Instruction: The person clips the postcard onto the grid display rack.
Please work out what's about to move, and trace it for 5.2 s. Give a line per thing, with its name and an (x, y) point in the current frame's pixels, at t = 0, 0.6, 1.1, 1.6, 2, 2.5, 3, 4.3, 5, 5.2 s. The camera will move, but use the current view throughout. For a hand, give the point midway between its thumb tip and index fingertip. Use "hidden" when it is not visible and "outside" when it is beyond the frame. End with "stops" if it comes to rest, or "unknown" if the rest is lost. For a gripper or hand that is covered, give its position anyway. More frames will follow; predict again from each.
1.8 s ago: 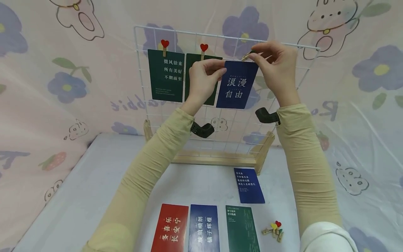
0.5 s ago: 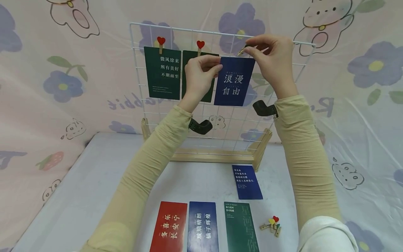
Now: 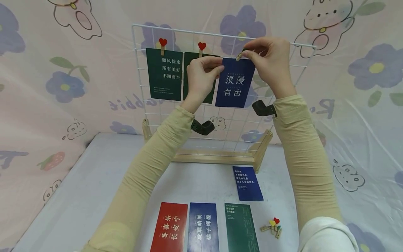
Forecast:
left hand: (225, 62) (226, 62) (226, 62) (225, 63) (224, 64) (214, 82) (207, 110) (207, 144) (204, 156) (204, 156)
right hand: (246, 46) (243, 48) (241, 48) (247, 54) (242, 75) (241, 91) (239, 107) (240, 135) (247, 151) (250, 154)

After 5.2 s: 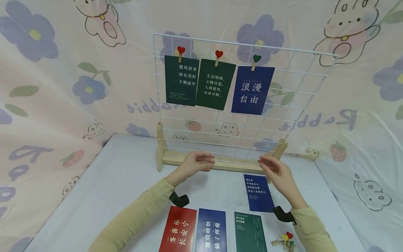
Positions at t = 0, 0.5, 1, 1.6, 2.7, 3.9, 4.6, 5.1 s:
left hand: (215, 162) (218, 168) (228, 181) (240, 188) (249, 186) (251, 187) (251, 188) (248, 185)
right hand: (263, 162) (269, 173) (275, 187) (282, 204) (288, 218) (286, 220) (285, 227) (285, 234)

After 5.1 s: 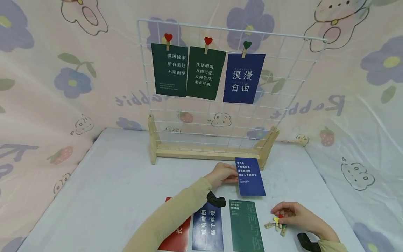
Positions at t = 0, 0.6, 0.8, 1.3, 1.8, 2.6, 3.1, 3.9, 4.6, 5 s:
blue postcard with small text: (250, 176) (244, 174) (242, 175) (240, 174) (233, 166) (236, 158) (237, 152) (255, 130) (263, 112) (267, 108)
yellow heart clothespin: (278, 222) (276, 222) (275, 222) (275, 220) (274, 210) (267, 180) (269, 165) (273, 138) (272, 119) (274, 110)
left hand: (241, 174) (235, 171) (233, 171) (230, 170) (223, 163) (226, 157) (227, 149) (243, 127) (252, 109) (255, 104)
right hand: (277, 218) (278, 220) (278, 220) (279, 218) (281, 210) (271, 178) (274, 164) (278, 135) (278, 115) (280, 106)

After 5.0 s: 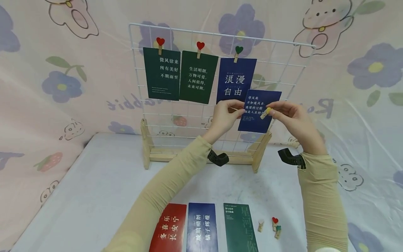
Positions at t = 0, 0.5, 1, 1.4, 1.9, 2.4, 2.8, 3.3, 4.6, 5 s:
blue postcard with small text: (259, 111) (266, 100) (267, 93) (267, 92) (268, 88) (270, 86) stops
yellow heart clothespin: (266, 113) (274, 101) (279, 88) (285, 77) (286, 68) (290, 60) (286, 58) (282, 58) (276, 59) (277, 58)
left hand: (247, 107) (253, 96) (254, 88) (254, 86) (256, 84) (258, 83) (259, 83) (259, 82) (259, 82) (257, 84)
right hand: (272, 110) (279, 97) (286, 84) (292, 73) (294, 62) (297, 53) (294, 51) (290, 52) (284, 49) (292, 53)

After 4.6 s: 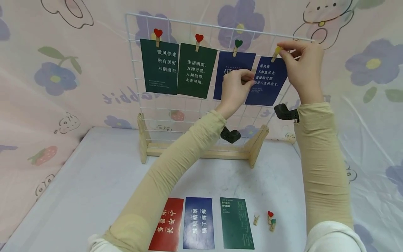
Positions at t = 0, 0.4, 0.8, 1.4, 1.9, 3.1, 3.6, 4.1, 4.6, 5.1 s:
left hand: (258, 77) (256, 80) (251, 88) (230, 111) (204, 125) (171, 157) (165, 171) (158, 183) (155, 189) (156, 194)
right hand: (284, 44) (292, 48) (283, 77) (266, 108) (261, 126) (259, 155) (260, 167) (261, 180) (264, 192) (261, 202)

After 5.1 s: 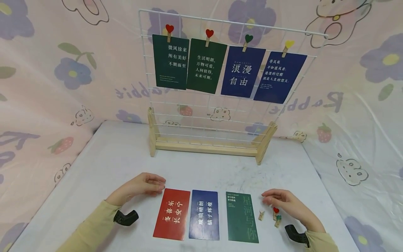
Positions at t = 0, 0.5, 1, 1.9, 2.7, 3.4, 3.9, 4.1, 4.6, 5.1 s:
red postcard: (172, 213) (172, 213) (173, 215) (172, 214) (169, 208) (169, 207) (169, 205) (169, 206) (170, 203) (171, 199)
white heart clothespin: (261, 215) (261, 215) (261, 215) (261, 215) (261, 215) (262, 215) (261, 208) (260, 207) (259, 202) (256, 190)
right hand: (268, 198) (266, 205) (264, 209) (265, 210) (266, 211) (264, 211) (262, 205) (261, 204) (263, 202) (261, 189)

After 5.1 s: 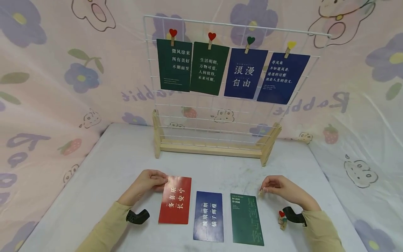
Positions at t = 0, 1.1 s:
red postcard: (175, 200) (181, 173)
white heart clothespin: (261, 192) (233, 171)
left hand: (167, 180) (170, 157)
right hand: (266, 191) (234, 169)

